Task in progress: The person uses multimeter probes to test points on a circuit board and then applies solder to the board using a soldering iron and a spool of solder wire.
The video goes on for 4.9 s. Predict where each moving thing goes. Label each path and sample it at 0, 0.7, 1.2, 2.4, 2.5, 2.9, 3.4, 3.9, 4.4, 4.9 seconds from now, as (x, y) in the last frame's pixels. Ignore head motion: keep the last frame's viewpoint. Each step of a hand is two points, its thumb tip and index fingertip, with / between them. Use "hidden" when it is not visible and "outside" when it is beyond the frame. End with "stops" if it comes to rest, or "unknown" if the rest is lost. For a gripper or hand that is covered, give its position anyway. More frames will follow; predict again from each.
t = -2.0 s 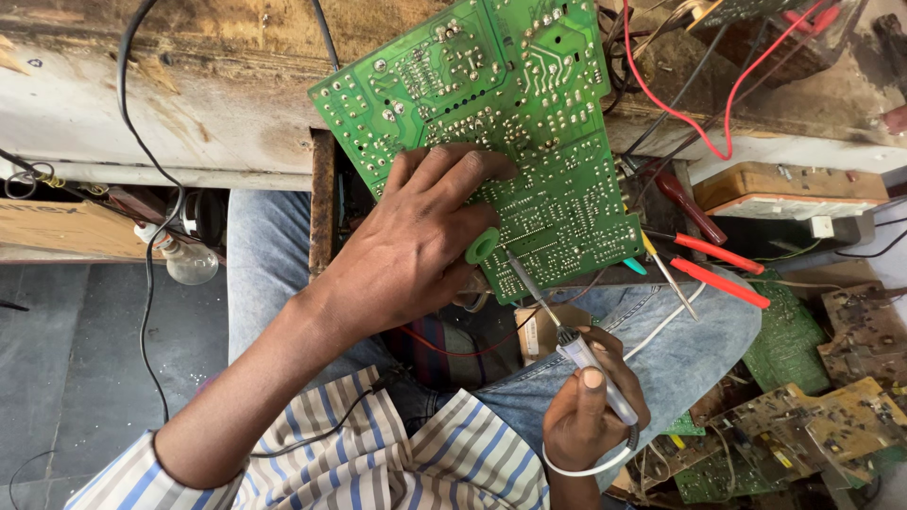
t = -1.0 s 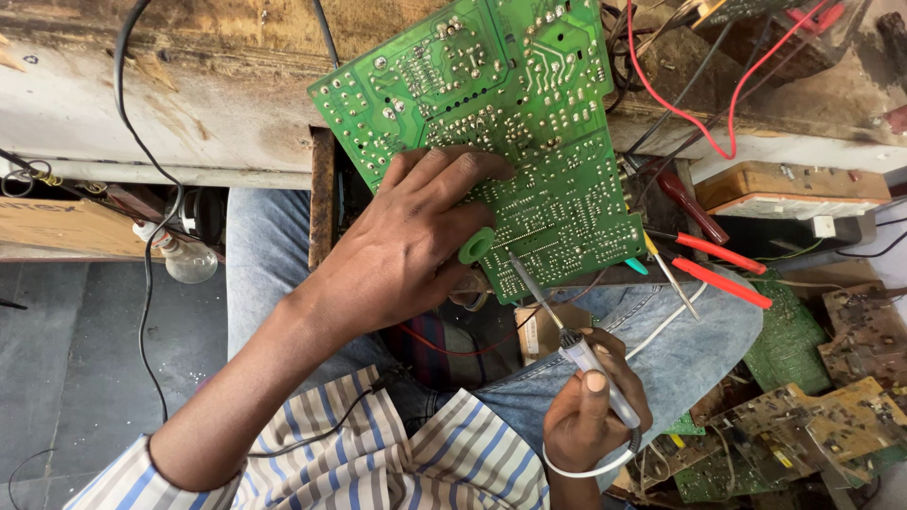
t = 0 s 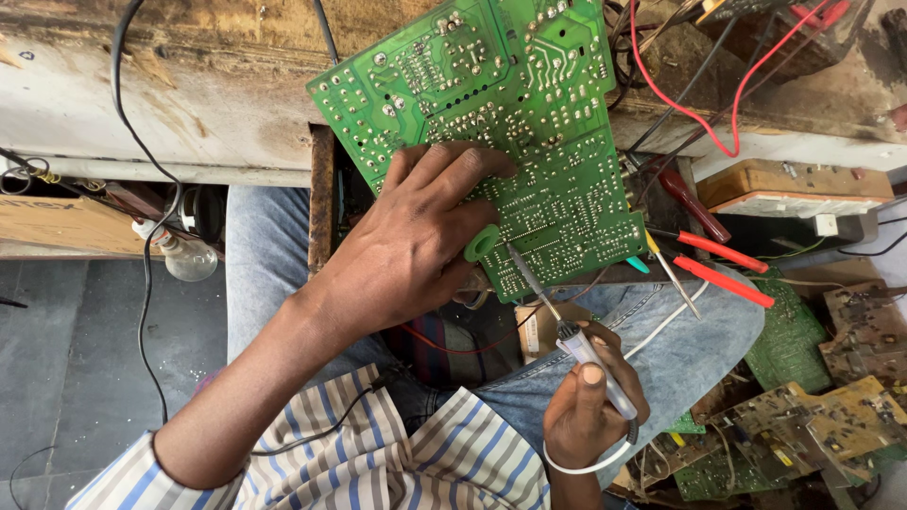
left hand: (467, 273)/(488, 224) (471, 281)/(486, 229) (466, 277)/(488, 230) (468, 282)/(488, 229) (472, 285)/(489, 229) (469, 282)/(486, 231) (470, 285)/(486, 231) (479, 293)/(489, 237) (473, 284)/(494, 233) (480, 293)/(497, 235)
right hand: (595, 364)/(587, 345) (585, 364)/(592, 346) (603, 371)/(597, 347) (596, 367)/(590, 345) (588, 366)/(593, 350) (599, 371)/(595, 345) (598, 370)/(593, 348) (591, 369)/(602, 366) stops

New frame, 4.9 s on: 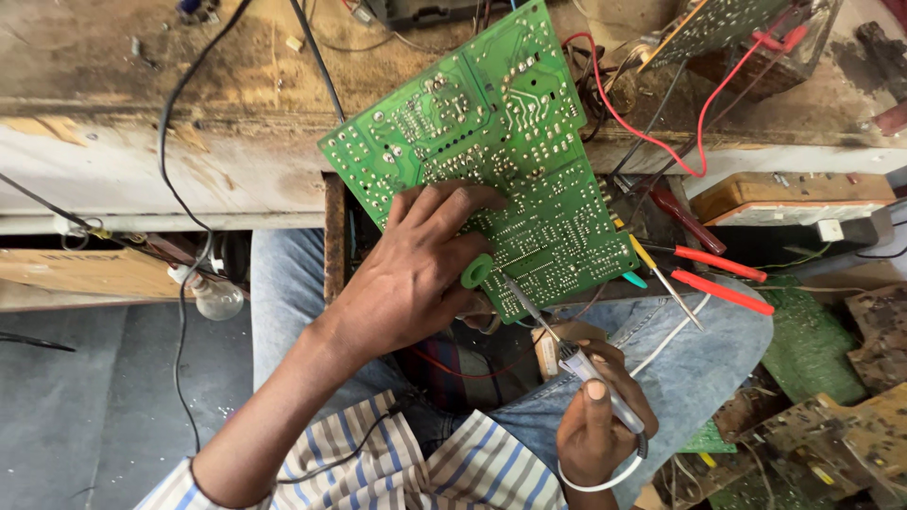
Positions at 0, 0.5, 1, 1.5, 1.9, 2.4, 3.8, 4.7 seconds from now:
left hand: (478, 310)/(487, 257) (494, 320)/(492, 261) stops

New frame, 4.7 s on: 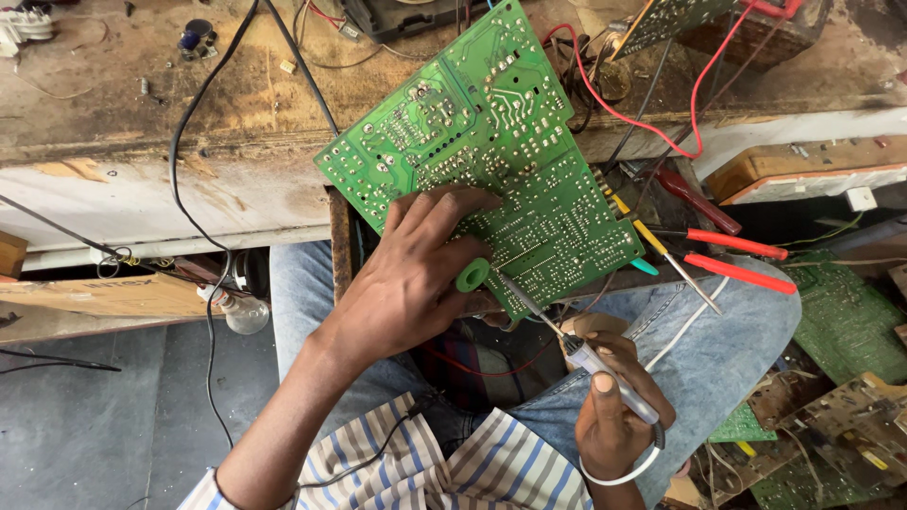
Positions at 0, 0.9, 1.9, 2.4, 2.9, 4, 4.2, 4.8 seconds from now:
grey-handled soldering iron: (584, 356) (638, 379) (616, 390) (646, 378) (646, 351) (635, 349) stops
green solder wire spool: (472, 275) (498, 408) (516, 387) (483, 274) (528, 232) stops
left hand: (494, 313)/(488, 260) (519, 417)/(522, 410) (526, 400)/(528, 393) (487, 288)/(500, 256) (511, 259)/(540, 213) stops
right hand: (600, 374)/(601, 351) (662, 438)/(662, 391) (596, 416)/(618, 401) (664, 407)/(665, 376) (660, 379)/(664, 349) (649, 374)/(649, 345) stops

